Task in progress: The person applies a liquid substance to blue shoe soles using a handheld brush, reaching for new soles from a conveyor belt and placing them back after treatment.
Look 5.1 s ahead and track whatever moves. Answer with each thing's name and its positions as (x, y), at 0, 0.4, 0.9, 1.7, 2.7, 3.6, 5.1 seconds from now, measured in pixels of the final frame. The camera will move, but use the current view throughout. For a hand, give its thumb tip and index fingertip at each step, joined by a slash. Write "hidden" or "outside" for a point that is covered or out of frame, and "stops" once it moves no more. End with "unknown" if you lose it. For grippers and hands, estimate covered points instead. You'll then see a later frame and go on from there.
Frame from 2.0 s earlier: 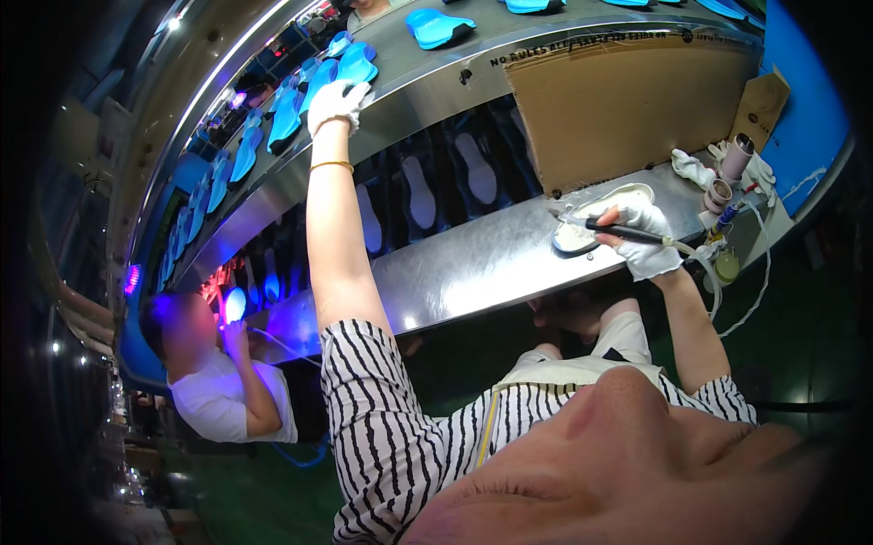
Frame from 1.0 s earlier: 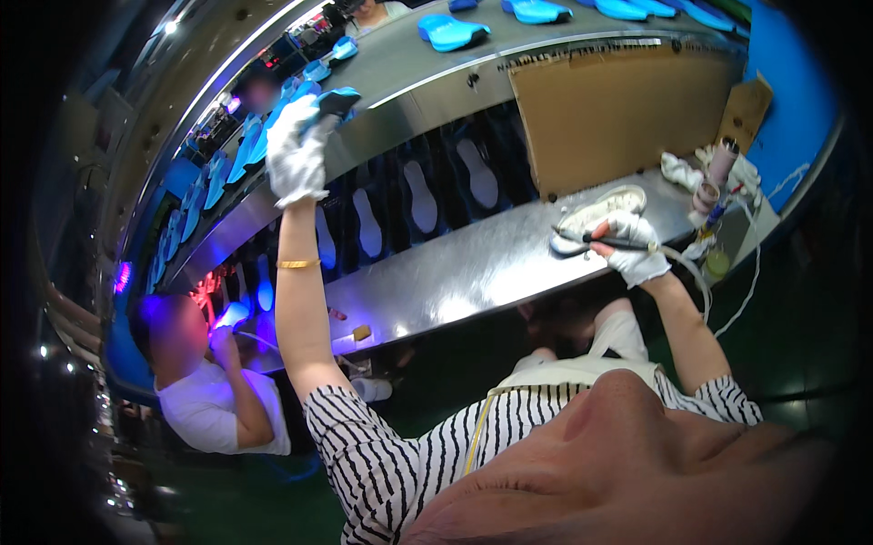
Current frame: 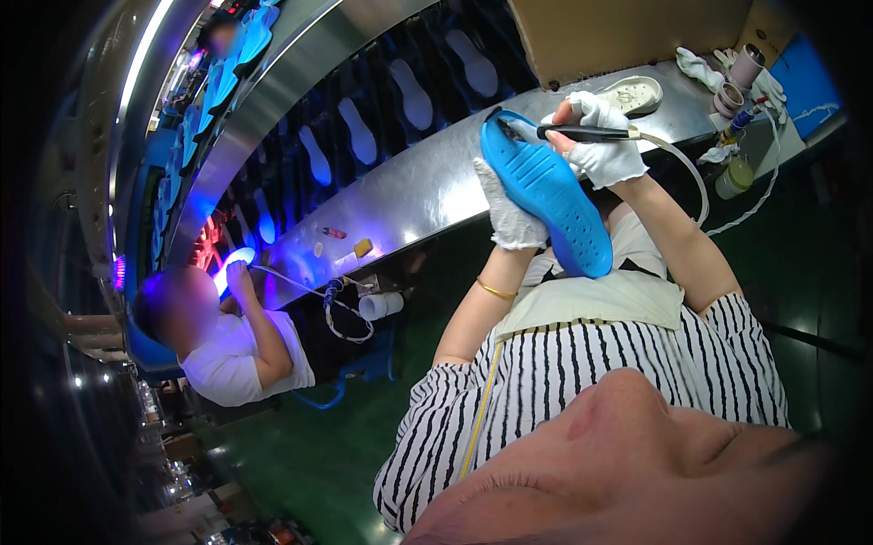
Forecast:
black-handled brush with hose: (573, 132) (561, 158) (570, 210) (579, 174) (576, 170) (568, 133) (555, 200)
blue shoe sole: (546, 191) (540, 193) (524, 203) (457, 143) (503, 115) (503, 125) (499, 154)
left hand: (472, 164)/(517, 134) (473, 159)/(525, 138) (462, 170)/(518, 153) (421, 166)/(480, 114) (457, 115)/(518, 95) (492, 83)/(507, 96) (449, 141)/(486, 120)
right hand: (548, 138)/(553, 124) (546, 168)/(550, 154) (553, 223)/(556, 210) (555, 191)/(555, 183) (569, 197)/(561, 187) (565, 154)/(561, 148) (545, 205)/(529, 186)

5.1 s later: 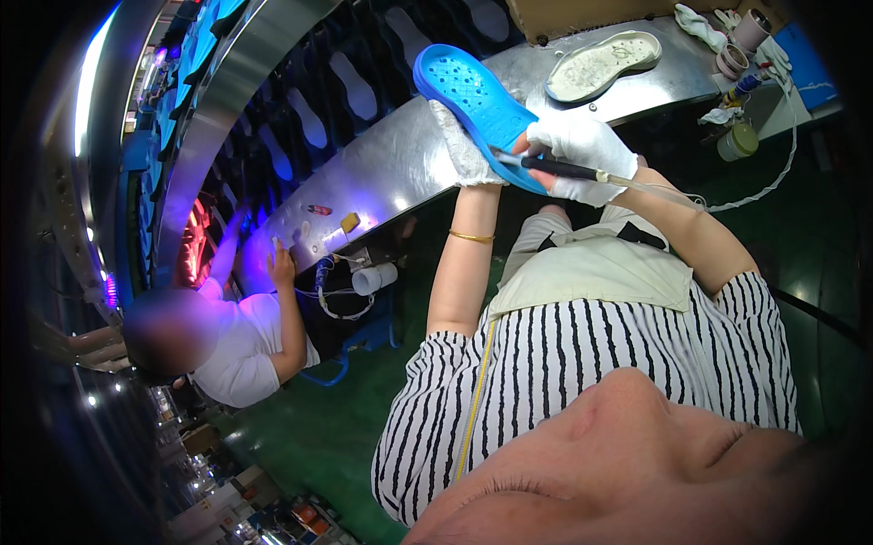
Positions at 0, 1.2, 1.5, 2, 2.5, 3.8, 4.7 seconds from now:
black-handled brush with hose: (552, 166) (563, 157) (565, 142) (573, 127) (577, 109) (563, 106) (590, 106)
blue shoe sole: (488, 116) (464, 63) (463, 63) (471, 64) (529, 76) (494, 76) (494, 88)
left hand: (432, 104)/(472, 79) (415, 100)/(461, 44) (407, 90)/(462, 37) (406, 74)/(465, 37) (479, 49)/(513, 64) (441, 94)/(489, 66) (436, 101)/(491, 76)
right hand: (542, 171)/(524, 151) (539, 170)/(541, 155) (548, 156)/(546, 147) (553, 147)/(556, 132) (563, 146)/(553, 136) (532, 118)/(535, 110) (567, 120)/(564, 104)

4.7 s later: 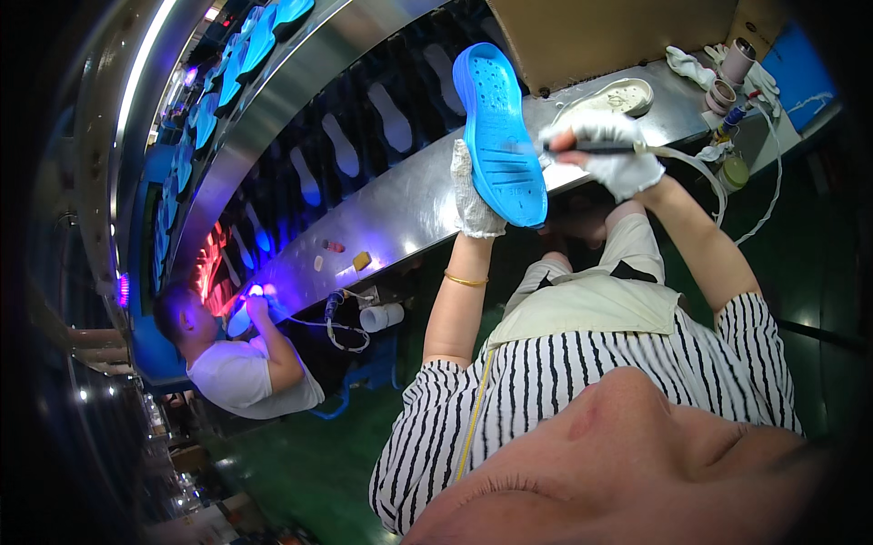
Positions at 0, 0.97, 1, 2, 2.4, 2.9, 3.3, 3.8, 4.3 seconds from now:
black-handled brush with hose: (580, 147) (635, 117) (631, 115) (587, 135) (604, 146) (551, 156) (556, 188) (582, 209) (562, 191)
blue shoe sole: (499, 136) outside outside outside hidden hidden hidden hidden hidden
blue shoe sole: hidden (258, 39) (258, 39) (292, 95) (510, 222) (546, 197) (521, 200) (530, 208) (454, 165)
left hand: (448, 146)/(497, 125) outside outside (157, 159)/(177, 121) (435, 156)/(501, 141) (474, 156)/(516, 131) (448, 162)/(494, 140) (482, 197)/(530, 180) (417, 187)/(462, 142)
right hand: (560, 161)/(557, 146) (623, 130)/(625, 115) (622, 130)/(624, 115) (580, 141)/(583, 125) (586, 155)/(595, 144) (534, 160)/(540, 145) (542, 200)/(541, 183) (568, 216)/(572, 205) (543, 205)/(544, 194)

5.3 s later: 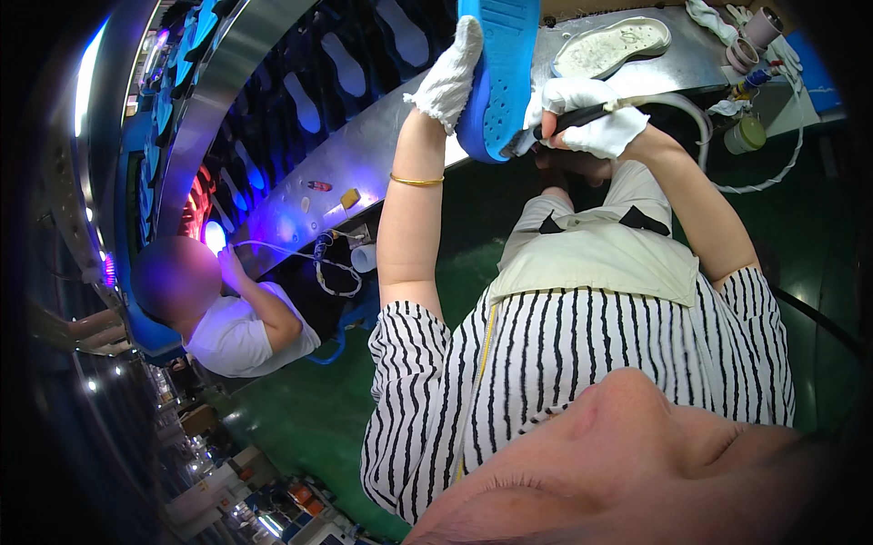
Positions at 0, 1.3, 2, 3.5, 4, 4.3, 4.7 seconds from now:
black-handled brush with hose: (566, 120) (588, 66) (569, 126) (578, 109) (571, 119) (573, 109) (597, 93)
blue shoe sole: (498, 68) (522, 120) (512, 105) (482, 53) (503, 51) (540, 63) (546, 90)
left hand: (467, 27)/(510, 36) (480, 96)/(534, 87) (453, 82)/(497, 62) (411, 68)/(463, 25) (432, 41)/(490, 30) (481, 33)/(521, 50) (515, 45)/(536, 66)
right hand: (559, 140)/(554, 132) (565, 68)/(572, 58) (551, 139)/(547, 111) (554, 136)/(552, 124) (562, 134)/(561, 127) (565, 139)/(556, 132) (584, 127)/(575, 121)

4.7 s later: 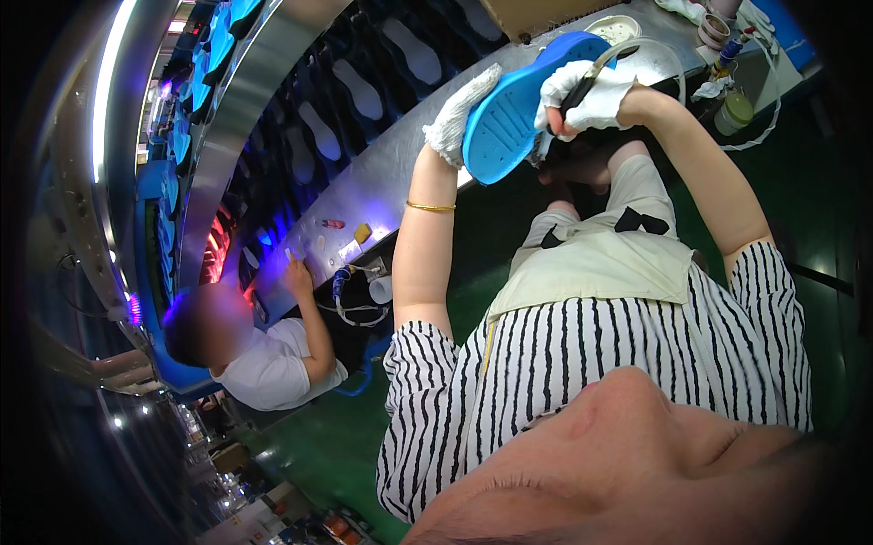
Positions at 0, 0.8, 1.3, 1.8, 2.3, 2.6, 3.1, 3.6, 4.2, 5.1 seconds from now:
black-handled brush with hose: (570, 101) (557, 121) (556, 63) (569, 110) (564, 81) (552, 96) (464, 25) (612, 20) (600, 64) (592, 86)
blue shoe sole: (525, 106) (479, 81) (496, 95) (492, 102) (491, 102) (476, 105) (513, 134) outside outside hidden
blue shoe sole: hidden hidden hidden hidden hidden hidden hidden (211, 27) (211, 27) (190, 66)
left hand: (487, 69)/(513, 85) (429, 99)/(475, 73) (445, 117)/(494, 82) (445, 123)/(490, 95) (447, 125)/(489, 95) (441, 135)/(484, 102) (462, 145)/(527, 110) outside outside (160, 128)/(161, 104)
right hand: (563, 135)/(554, 131) (531, 136)/(530, 135) (522, 75)/(525, 72) (547, 128)/(545, 110) (550, 101)/(547, 86) (546, 111)/(540, 94) (474, 21)/(462, 15) (643, 26)/(627, 10) (597, 73)/(601, 61) (580, 97)/(581, 81)

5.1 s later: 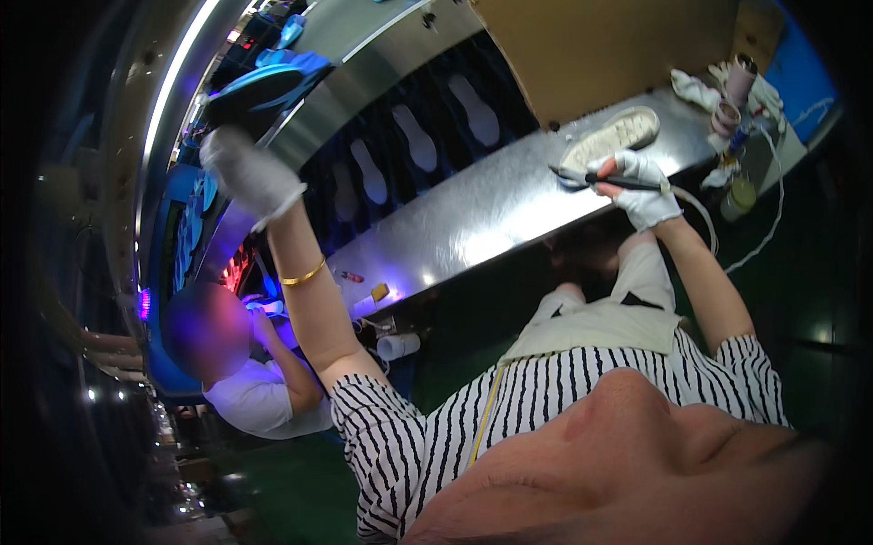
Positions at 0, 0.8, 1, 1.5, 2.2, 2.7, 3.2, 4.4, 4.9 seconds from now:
black-handled brush with hose: (610, 180) (572, 195) (558, 189) (558, 229) (587, 235) (562, 243) (571, 219) (579, 192) (589, 182)
blue shoe sole: (259, 93) (530, 245) (551, 237) (533, 244) (516, 225) (455, 192) (464, 174) (505, 179) (501, 213)
left hand: (224, 143)/(226, 120) (461, 224)/(507, 194) (489, 213)/(526, 186) (470, 215)/(515, 191) (475, 231)/(521, 203) (429, 212)/(476, 163) (417, 216)/(486, 142) (486, 139)/(506, 146) (458, 187)/(504, 175)
right hand: (598, 189)/(601, 175) (554, 203)/(558, 191) (539, 195)/(544, 182) (542, 240)/(541, 224) (565, 253)/(567, 242) (549, 250)/(545, 240) (561, 232)/(559, 226) (566, 211)/(564, 206) (568, 190)/(576, 177)

